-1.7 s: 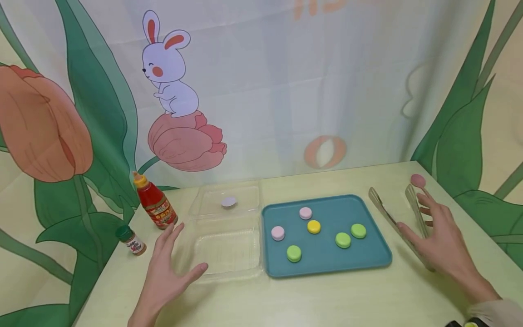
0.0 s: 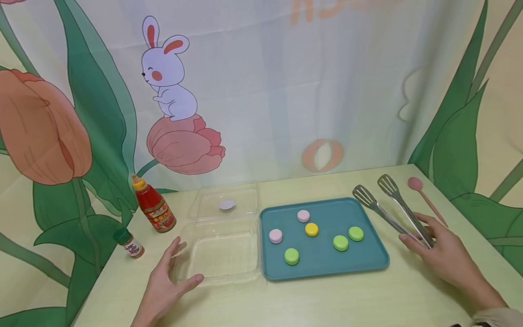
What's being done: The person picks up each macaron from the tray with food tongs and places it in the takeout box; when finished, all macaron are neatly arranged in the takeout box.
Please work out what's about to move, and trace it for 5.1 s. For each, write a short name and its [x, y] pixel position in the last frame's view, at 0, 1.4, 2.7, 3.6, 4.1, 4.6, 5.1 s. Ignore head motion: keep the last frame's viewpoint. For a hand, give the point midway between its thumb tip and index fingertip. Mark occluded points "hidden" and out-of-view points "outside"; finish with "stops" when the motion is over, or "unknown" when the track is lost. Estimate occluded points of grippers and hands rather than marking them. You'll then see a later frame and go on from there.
metal food tongs: [395, 213] [396, 239] [345, 217] [243, 226] [227, 237] [225, 239] [232, 225]
green macaron: [355, 233] [357, 231] [306, 211] [215, 227] [206, 241] [206, 246] [207, 248]
right hand: [395, 221] [394, 251] [351, 229] [262, 230] [242, 235] [242, 240] [250, 230]

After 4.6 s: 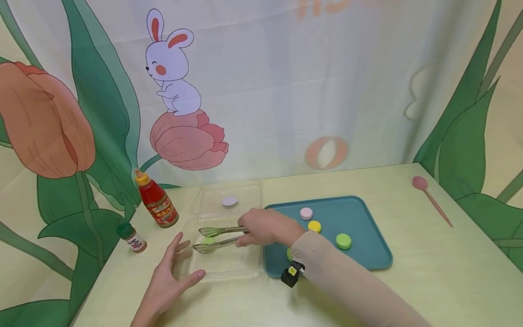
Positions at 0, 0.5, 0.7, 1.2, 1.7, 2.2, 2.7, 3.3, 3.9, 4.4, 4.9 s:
metal food tongs: [229, 235] [236, 221] [245, 211] [297, 191] [346, 204] [378, 239] [382, 247] [382, 248] [376, 236] [340, 218] [291, 215]
green macaron: [343, 241] [343, 241] [343, 241] [343, 241] [343, 241] [343, 241] [343, 241] [343, 239] [336, 226] [302, 212] [256, 213]
right hand: [244, 236] [253, 226] [261, 217] [308, 203] [351, 215] [385, 247] [389, 254] [387, 255] [382, 245] [352, 228] [306, 224]

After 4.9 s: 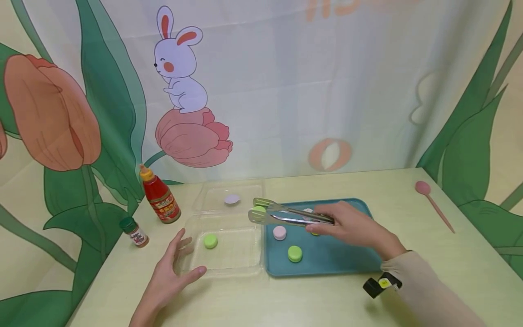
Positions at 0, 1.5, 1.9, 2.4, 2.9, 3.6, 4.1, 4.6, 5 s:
metal food tongs: [293, 215] [251, 232] [252, 232] [255, 231] [275, 212] [331, 236] [330, 255] stops
green macaron: [258, 213] [227, 237] stops
right hand: [308, 225] [267, 234] [268, 235] [269, 234] [289, 223] [338, 244] [342, 261] [338, 263] [338, 265]

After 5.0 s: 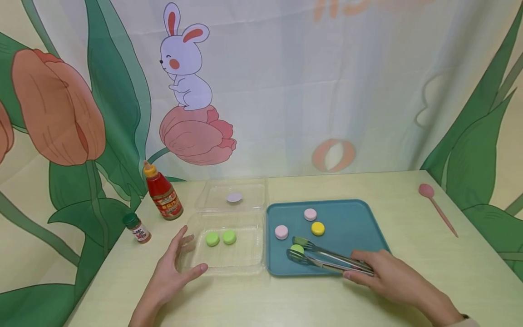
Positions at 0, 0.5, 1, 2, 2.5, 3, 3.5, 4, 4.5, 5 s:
metal food tongs: [332, 257] [332, 255] [333, 238] [285, 224] [275, 229] [266, 229] [266, 229] [269, 226] [285, 199] [322, 190]
green macaron: [297, 251] [297, 249] [296, 228] [254, 219] [245, 231] [245, 233] stops
right hand: [340, 266] [341, 264] [344, 248] [299, 229] [288, 233] [278, 232] [277, 231] [283, 231] [298, 211] [331, 206]

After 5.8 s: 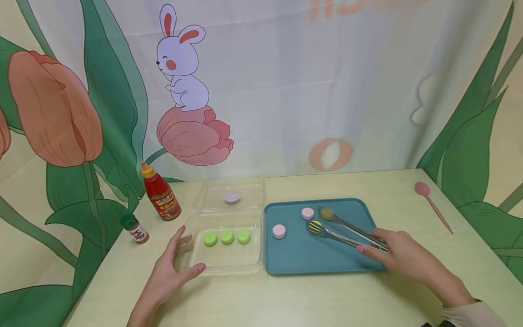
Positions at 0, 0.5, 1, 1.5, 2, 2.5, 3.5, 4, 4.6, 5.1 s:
metal food tongs: [351, 233] [347, 235] [342, 231] [313, 221] [264, 226] [240, 247] [233, 253] [235, 235] [285, 194] [322, 193]
yellow macaron: [315, 227] [315, 226] [310, 221] [278, 212] [231, 223] [212, 249] [207, 258] stops
right hand: [356, 242] [352, 245] [349, 241] [324, 230] [282, 232] [260, 248] [248, 252] [255, 239] [299, 211] [332, 212]

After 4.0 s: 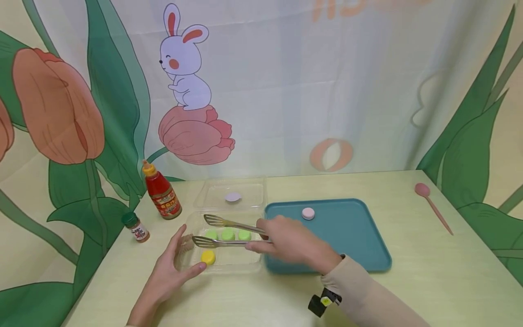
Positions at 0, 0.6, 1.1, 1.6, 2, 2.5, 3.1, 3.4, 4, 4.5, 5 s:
metal food tongs: [236, 234] [287, 194] [323, 193] [335, 215] [337, 219] [336, 221] [333, 219] [328, 213] [286, 218] [258, 242] [251, 248]
pink macaron: [308, 213] [308, 213] [308, 213] [308, 213] [308, 213] [308, 212] [305, 210] [297, 202] [254, 210] [229, 239] [226, 251]
right hand: [256, 238] [301, 211] [332, 212] [342, 225] [340, 230] [338, 230] [338, 229] [336, 225] [302, 228] [276, 244] [269, 249]

